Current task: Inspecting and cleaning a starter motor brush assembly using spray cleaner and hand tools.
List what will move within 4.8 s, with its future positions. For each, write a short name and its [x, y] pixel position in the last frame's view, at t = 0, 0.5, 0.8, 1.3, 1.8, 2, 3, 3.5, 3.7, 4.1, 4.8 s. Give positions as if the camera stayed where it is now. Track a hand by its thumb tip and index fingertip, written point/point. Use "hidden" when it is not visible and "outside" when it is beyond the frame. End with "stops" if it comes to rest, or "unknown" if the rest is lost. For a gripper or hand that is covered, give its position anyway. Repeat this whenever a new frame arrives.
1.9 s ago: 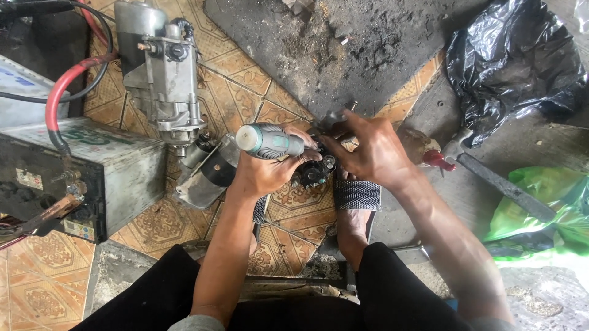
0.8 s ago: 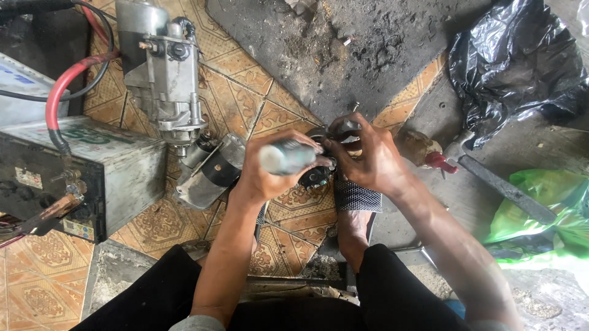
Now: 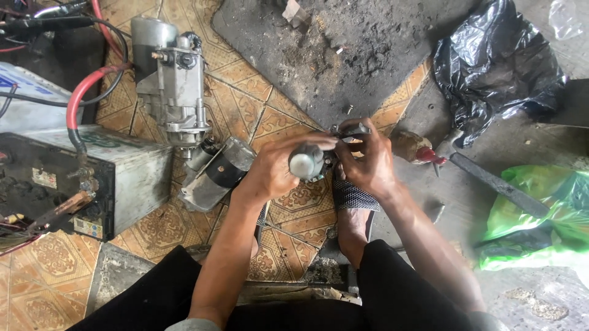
gray and teal screwdriver: [308, 162] [294, 157] [288, 162] [292, 141] [295, 127] [299, 123] [250, 115] [255, 132] [270, 136] [279, 143] [271, 161]
metal pliers: [352, 131] [345, 135] [334, 140] [349, 115] [360, 108] [370, 101] [362, 95] [374, 78] [354, 83] [307, 111] [281, 136]
left hand: [321, 158]/[325, 150] [305, 158]/[308, 156] [305, 161]/[302, 146] [317, 149]/[311, 146] [319, 140]/[314, 136] [324, 141]/[317, 138] [302, 128]/[289, 128] [283, 148]/[275, 141] [291, 157]/[286, 150] [291, 160]/[288, 154] [293, 162]/[290, 146]
right hand: [333, 140]/[340, 126] [330, 143]/[336, 128] [329, 149]/[330, 133] [328, 134]/[337, 122] [338, 120]/[349, 110] [351, 114]/[352, 101] [341, 111]/[358, 96] [334, 95]/[355, 84] [314, 125]/[332, 101] [284, 161]/[307, 138] [258, 189]/[275, 158]

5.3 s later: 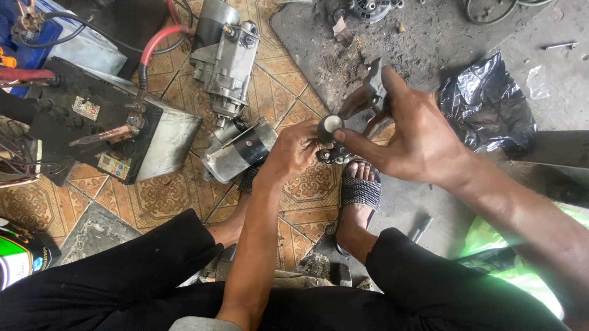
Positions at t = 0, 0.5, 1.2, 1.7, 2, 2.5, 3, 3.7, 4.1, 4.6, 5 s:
gray and teal screwdriver: [329, 130] [319, 129] [325, 136] [313, 140] [309, 140] [295, 139] [295, 136] [286, 124] [276, 118] [250, 107] [251, 107]
metal pliers: [377, 88] [375, 73] [338, 93] [329, 112] [327, 115] [325, 122] [320, 117] [327, 109] [324, 111] [314, 109] [309, 112]
left hand: [323, 148]/[332, 136] [323, 140]/[328, 132] [318, 139]/[326, 138] [321, 139]/[324, 139] [320, 139]/[317, 143] [309, 139]/[306, 136] [312, 134]/[304, 142] [318, 134]/[312, 129] [317, 129]/[309, 127] [290, 114]/[280, 115] [293, 116]/[282, 117]
right hand: [341, 135]/[360, 105] [367, 82]/[363, 85] [332, 110]/[339, 104] [324, 123]/[329, 116] [323, 125]/[326, 119] [326, 131]/[327, 126] [320, 124]/[322, 122] [323, 114]/[321, 112] [327, 121]/[323, 116] [322, 145]/[321, 121] [318, 140]/[313, 117]

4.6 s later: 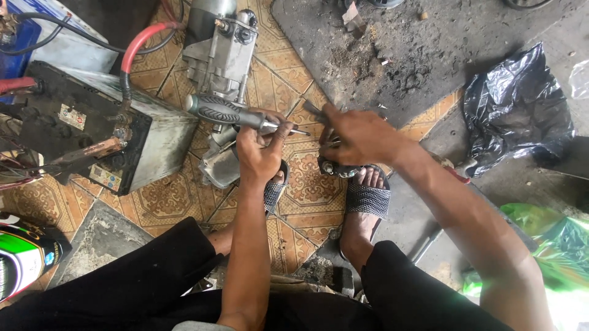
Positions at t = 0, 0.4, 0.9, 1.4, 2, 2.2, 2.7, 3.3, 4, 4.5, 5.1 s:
gray and teal screwdriver: [244, 117] [245, 117] [261, 134] [321, 157] [325, 158] [324, 185] [335, 185] [340, 182] [341, 186] [350, 173] [362, 161]
metal pliers: [318, 114] [312, 117] [423, 74] [482, 75] [346, 161] [344, 178] [360, 179] [371, 177] [373, 177] [372, 155] [356, 153]
left hand: [289, 124]/[277, 125] [292, 126]/[279, 127] [313, 150]/[304, 145] [331, 178]/[332, 173] [327, 174]/[331, 162] [334, 175]/[339, 160] [328, 176]/[340, 168] [332, 174]/[345, 167] [332, 179]/[348, 172] [332, 174]/[349, 158] [342, 171]/[349, 161]
right hand: [325, 155]/[326, 127] [321, 149]/[317, 122] [396, 91]/[418, 84] [427, 92]/[442, 92] [328, 216]/[351, 182] [325, 223]/[348, 200] [335, 225]/[364, 197] [338, 221]/[372, 190] [342, 217]/[376, 193] [351, 200]/[381, 181] [358, 192]/[375, 179]

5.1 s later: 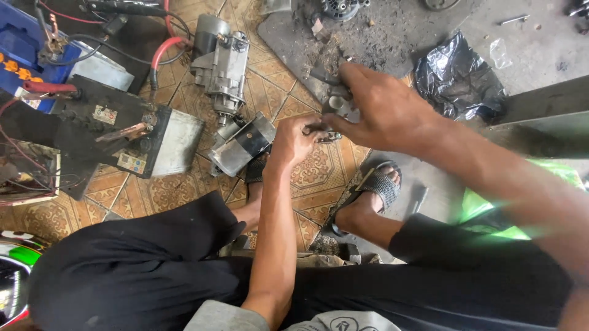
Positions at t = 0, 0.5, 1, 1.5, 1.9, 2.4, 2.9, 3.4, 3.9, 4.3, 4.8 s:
gray and teal screwdriver: [335, 108] hidden hidden hidden hidden [328, 120] [322, 111] [323, 125] [322, 126] [327, 125] [336, 128]
black starter solenoid: [327, 134] [319, 132] [320, 136] [323, 131] [320, 131] [333, 134] [341, 124] stops
metal pliers: [328, 77] [312, 93] [303, 93] [313, 93] [315, 91] [352, 121] [373, 139] [358, 144] [355, 146] [358, 147] [359, 150]
left hand: [322, 136]/[326, 126] [325, 145]/[325, 124] [338, 141]/[333, 116] [329, 136]/[329, 128] [336, 135]/[335, 130] [338, 138]/[334, 124] [343, 136]/[343, 129] [337, 142]/[330, 127] [331, 145]/[332, 119] [333, 142]/[332, 131] [336, 141]/[338, 128]
right hand: [334, 113]/[345, 93] [323, 115]/[335, 99] [339, 116]/[330, 104] [341, 121]/[338, 105] [333, 123]/[335, 105] [414, 64]/[412, 44] [359, 136]/[368, 137] [348, 139]/[360, 139] [343, 142]/[352, 144] [345, 142]/[353, 145] [351, 144]/[359, 149]

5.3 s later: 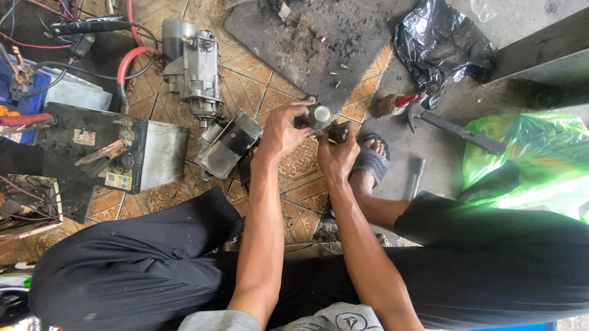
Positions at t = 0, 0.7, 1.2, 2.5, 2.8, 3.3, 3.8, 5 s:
gray and teal screwdriver: [319, 117] [311, 110] [307, 102] [271, 57] [268, 93] [274, 101] [261, 90] [261, 90]
black starter solenoid: [307, 112] [307, 112] [307, 112] [307, 112] [307, 112] [307, 112] [297, 118] [277, 79]
metal pliers: [337, 132] [340, 132] [338, 135] [353, 114] [339, 88] [340, 122] [343, 125] [323, 115]
left hand: [317, 128]/[311, 117] [324, 128]/[315, 117] [325, 122]/[312, 117] [291, 99]/[282, 94] [270, 117]/[269, 119] [277, 133]/[274, 129] [328, 127]/[296, 100] [308, 141]/[297, 102]
right hand: [327, 130]/[334, 128] [337, 129]/[344, 133] [336, 125]/[342, 129] [338, 113]/[341, 115] [330, 89]/[333, 88] [333, 117]/[336, 125] [338, 124]/[342, 120] outside

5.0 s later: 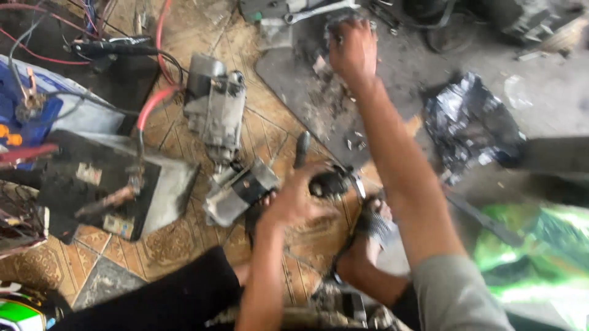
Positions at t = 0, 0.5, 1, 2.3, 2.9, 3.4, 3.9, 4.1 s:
black starter solenoid: [331, 182] [341, 212] [333, 189] [325, 176] stops
silver combination wrench: [318, 11] [317, 13] hidden [332, 208] [336, 207] [339, 207] [339, 210] [343, 211]
left hand: [334, 216]/[327, 170] [349, 234]/[352, 219] [343, 214]/[337, 178] [321, 159]/[321, 171] [315, 161]/[329, 171] [321, 156]/[333, 168] [321, 154]/[330, 169] [321, 154]/[327, 169]
right hand: [334, 39]/[334, 32] [334, 9]/[332, 4] unknown

